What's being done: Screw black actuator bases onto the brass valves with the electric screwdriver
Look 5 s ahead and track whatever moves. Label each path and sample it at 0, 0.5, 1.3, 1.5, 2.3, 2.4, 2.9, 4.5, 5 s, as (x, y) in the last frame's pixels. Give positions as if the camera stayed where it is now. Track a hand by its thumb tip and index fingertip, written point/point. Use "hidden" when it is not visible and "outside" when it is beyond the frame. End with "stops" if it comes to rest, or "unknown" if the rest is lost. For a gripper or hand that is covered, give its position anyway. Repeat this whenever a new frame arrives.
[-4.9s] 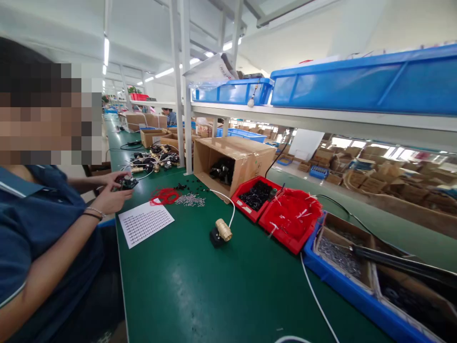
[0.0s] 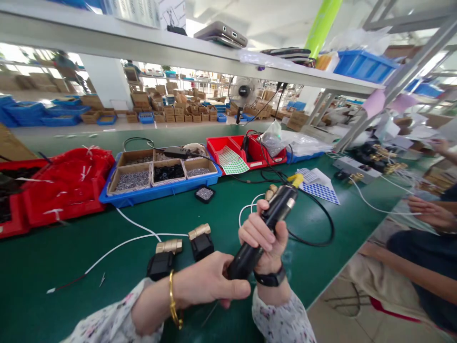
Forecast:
black electric screwdriver: (263, 232) (267, 269) (286, 252) (284, 261) (282, 307) (281, 307) (276, 321) hidden hidden
brass valve with black actuator: (164, 260) (164, 260) (164, 260) (164, 260) (164, 260) (164, 260) (164, 260) (167, 250) (166, 250)
left hand: (243, 273)/(235, 273) (148, 216)/(150, 218) (211, 189)/(207, 186) (197, 198)/(196, 201) (152, 336)/(153, 332) (144, 326)/(141, 323) (141, 286)/(144, 292) (162, 262)/(164, 258) (164, 263)/(165, 261)
right hand: (282, 221)/(264, 207) (268, 266)/(269, 245) (278, 260)/(278, 243) (277, 264)/(280, 246) (266, 278)/(276, 258) (265, 280)/(276, 258) (265, 290)/(277, 267) unknown

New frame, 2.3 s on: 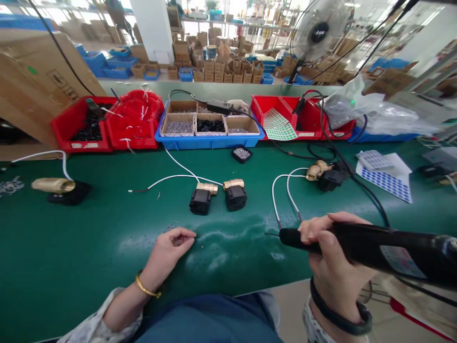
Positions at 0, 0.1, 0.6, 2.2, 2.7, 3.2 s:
black electric screwdriver: (368, 248) (364, 247) (358, 258) hidden hidden (271, 231)
brass valve with black actuator: (202, 198) (202, 198) (202, 198) (208, 188) (207, 188) (203, 196)
left hand: (195, 239)/(195, 238) (192, 231)/(188, 229) (189, 206)/(190, 211) (205, 195)/(207, 193) (207, 196)/(207, 195) (193, 224)/(203, 226)
right hand: (317, 230)/(336, 218) (316, 232)/(335, 217) (314, 239)/(334, 225) unknown

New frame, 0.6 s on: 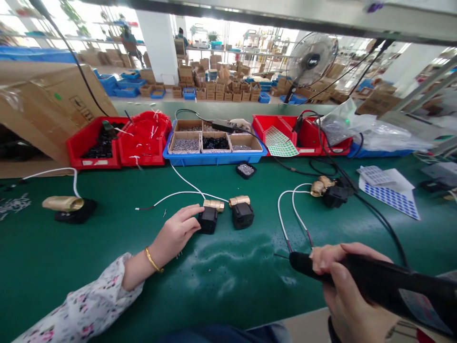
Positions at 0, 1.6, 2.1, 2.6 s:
black electric screwdriver: (378, 285) hidden hidden (289, 256)
brass valve with black actuator: (210, 216) (217, 206) (216, 206) (210, 214)
left hand: (198, 225)/(199, 230) (213, 213)/(216, 211) (215, 214)/(216, 213) (202, 245)/(212, 247)

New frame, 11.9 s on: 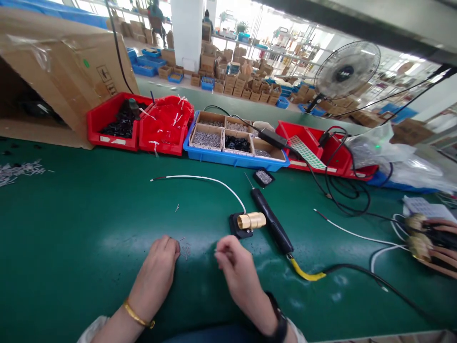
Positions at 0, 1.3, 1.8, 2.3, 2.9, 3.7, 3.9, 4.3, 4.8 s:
left hand: (175, 251)/(177, 261) (235, 208)/(244, 207) (239, 207)/(248, 207) (217, 218)/(231, 201) (179, 206)/(180, 210) (180, 208)/(176, 200) (174, 212)/(174, 212) (183, 209)/(185, 215) (232, 240)/(234, 243)
right hand: (221, 250)/(219, 250) (255, 239)/(248, 241) unknown

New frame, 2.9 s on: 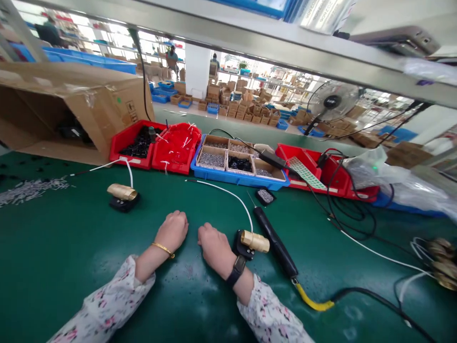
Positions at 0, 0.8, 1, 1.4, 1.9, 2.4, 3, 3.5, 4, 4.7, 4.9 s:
brass valve with black actuator: (250, 244) (249, 244) (247, 245) (247, 249) (246, 244) (245, 244) (255, 228) stops
brass valve with black actuator: (124, 196) (124, 196) (124, 196) (124, 196) (124, 196) (124, 196) (124, 196) (132, 191) (178, 215) (187, 228) (188, 228)
left hand: (185, 222)/(186, 226) (186, 223)/(182, 216) (180, 228)/(180, 228) (189, 225)/(190, 231) (235, 258)/(237, 262) (234, 256)/(236, 260) (155, 211)/(138, 204) (142, 205)/(143, 186) (186, 226)/(179, 206) (188, 255)/(193, 259) (180, 253)/(183, 263)
right hand: (201, 238)/(199, 239) (256, 231)/(254, 231) (256, 240)/(252, 237) (270, 247)/(263, 233) (249, 251)/(247, 231) (249, 251)/(247, 232) (245, 240)/(242, 222) (204, 228)/(202, 230) (221, 242)/(217, 244) (200, 210)/(201, 214) (193, 214)/(194, 217)

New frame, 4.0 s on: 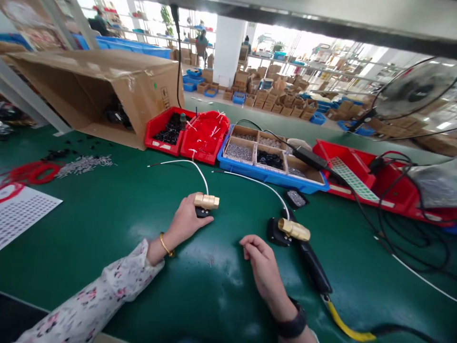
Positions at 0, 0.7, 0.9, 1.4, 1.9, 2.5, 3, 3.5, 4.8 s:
brass valve with black actuator: (205, 205) (213, 219) stops
left hand: (211, 216)/(205, 195) (211, 245)/(215, 249) (205, 242)/(208, 252) (206, 204)/(206, 206) (205, 207)/(207, 210) (203, 206)/(205, 211) (198, 252)/(203, 250) (195, 243)/(196, 249) (202, 228)/(203, 230)
right hand: (247, 239)/(242, 240) (226, 202)/(226, 207) (218, 205)/(219, 209) (220, 210)/(219, 212) (218, 210)/(218, 212) (234, 249)/(232, 254) (224, 231)/(221, 230) (222, 231)/(219, 235) (346, 337)/(322, 310)

